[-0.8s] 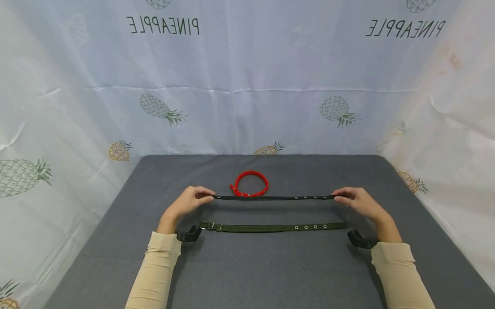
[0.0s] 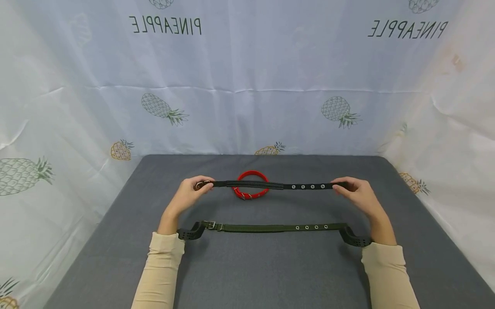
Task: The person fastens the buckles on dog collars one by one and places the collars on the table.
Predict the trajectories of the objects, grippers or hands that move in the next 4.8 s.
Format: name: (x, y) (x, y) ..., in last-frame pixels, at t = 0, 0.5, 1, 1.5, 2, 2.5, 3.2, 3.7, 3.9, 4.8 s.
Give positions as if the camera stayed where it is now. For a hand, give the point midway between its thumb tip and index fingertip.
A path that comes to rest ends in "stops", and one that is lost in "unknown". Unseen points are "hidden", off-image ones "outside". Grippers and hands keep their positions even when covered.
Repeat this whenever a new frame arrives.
black dog collar: (272, 185) (271, 193) (270, 201) (270, 214) (269, 221) (273, 218) stops
left hand: (212, 186) (220, 183) (232, 178) (246, 178) (257, 179) (263, 177) (267, 186) (270, 190) (271, 190) (267, 193)
right hand: (335, 187) (323, 181) (305, 178) (290, 184) (279, 184) (272, 185) (273, 186) (272, 186) (269, 186) (267, 189)

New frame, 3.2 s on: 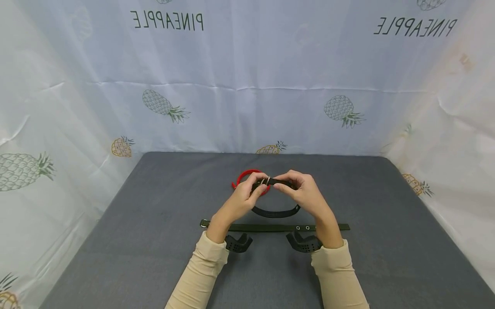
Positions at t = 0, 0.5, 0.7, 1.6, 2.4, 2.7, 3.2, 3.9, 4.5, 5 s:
left hand: (268, 185) (271, 190) (272, 190) (268, 192) (268, 189) (267, 186) (265, 185) (258, 183) (242, 170) (253, 177)

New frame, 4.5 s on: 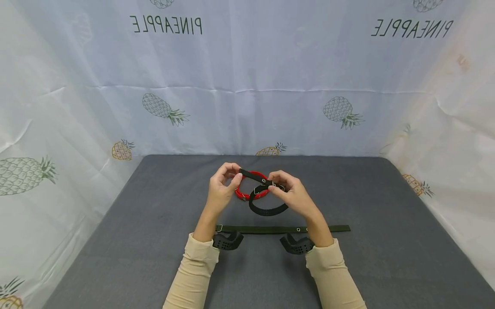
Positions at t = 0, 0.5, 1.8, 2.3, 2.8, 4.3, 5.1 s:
left hand: (241, 172) (252, 179) (262, 185) (260, 189) (263, 191) (266, 191) (265, 188)

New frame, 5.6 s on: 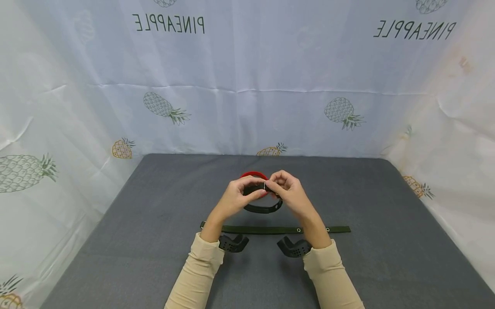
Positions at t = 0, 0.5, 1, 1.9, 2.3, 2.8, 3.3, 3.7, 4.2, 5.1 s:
black dog collar: (263, 209) (264, 210) (262, 206) (264, 197) (269, 190) (276, 180) (282, 178) (288, 181) (290, 181) (290, 184)
left hand: (265, 189) (265, 187) (261, 182) (251, 177) stops
right hand: (268, 184) (272, 189) (274, 185) (279, 184) (283, 181) (287, 179) (292, 181) (296, 186) (296, 188) (294, 198)

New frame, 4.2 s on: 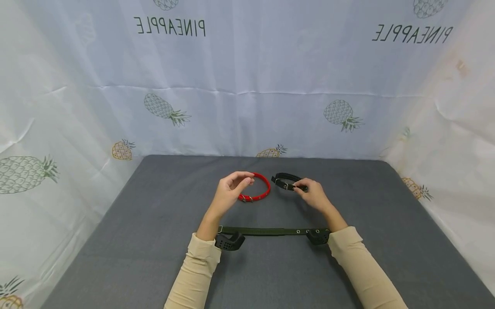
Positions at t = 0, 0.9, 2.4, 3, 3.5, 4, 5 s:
olive green dog collar: (275, 232) (275, 232) (275, 232) (275, 232) (275, 232) (275, 231) (272, 222)
left hand: (252, 180) (251, 180) (243, 186) (227, 202) (221, 219) (218, 231) (212, 222)
right hand: (295, 190) (293, 199) (304, 203) (318, 213) (330, 227) (332, 236) (330, 228)

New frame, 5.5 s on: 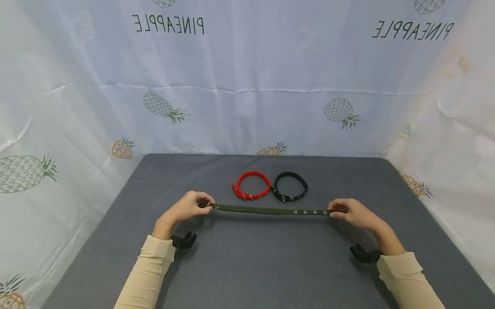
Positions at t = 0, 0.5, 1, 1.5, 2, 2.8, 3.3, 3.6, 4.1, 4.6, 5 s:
olive green dog collar: (271, 211) (272, 204) (273, 195) (273, 182) (273, 177) (271, 189) (273, 204) (275, 203) (276, 211) stops
left hand: (211, 210) (211, 202) (211, 193) (211, 187) (216, 181) (233, 184) (246, 183) (250, 189) (255, 194) stops
right hand: (331, 217) (332, 209) (337, 201) (337, 194) (333, 185) (313, 182) (298, 182) (288, 181) (278, 184) (272, 186) (270, 192)

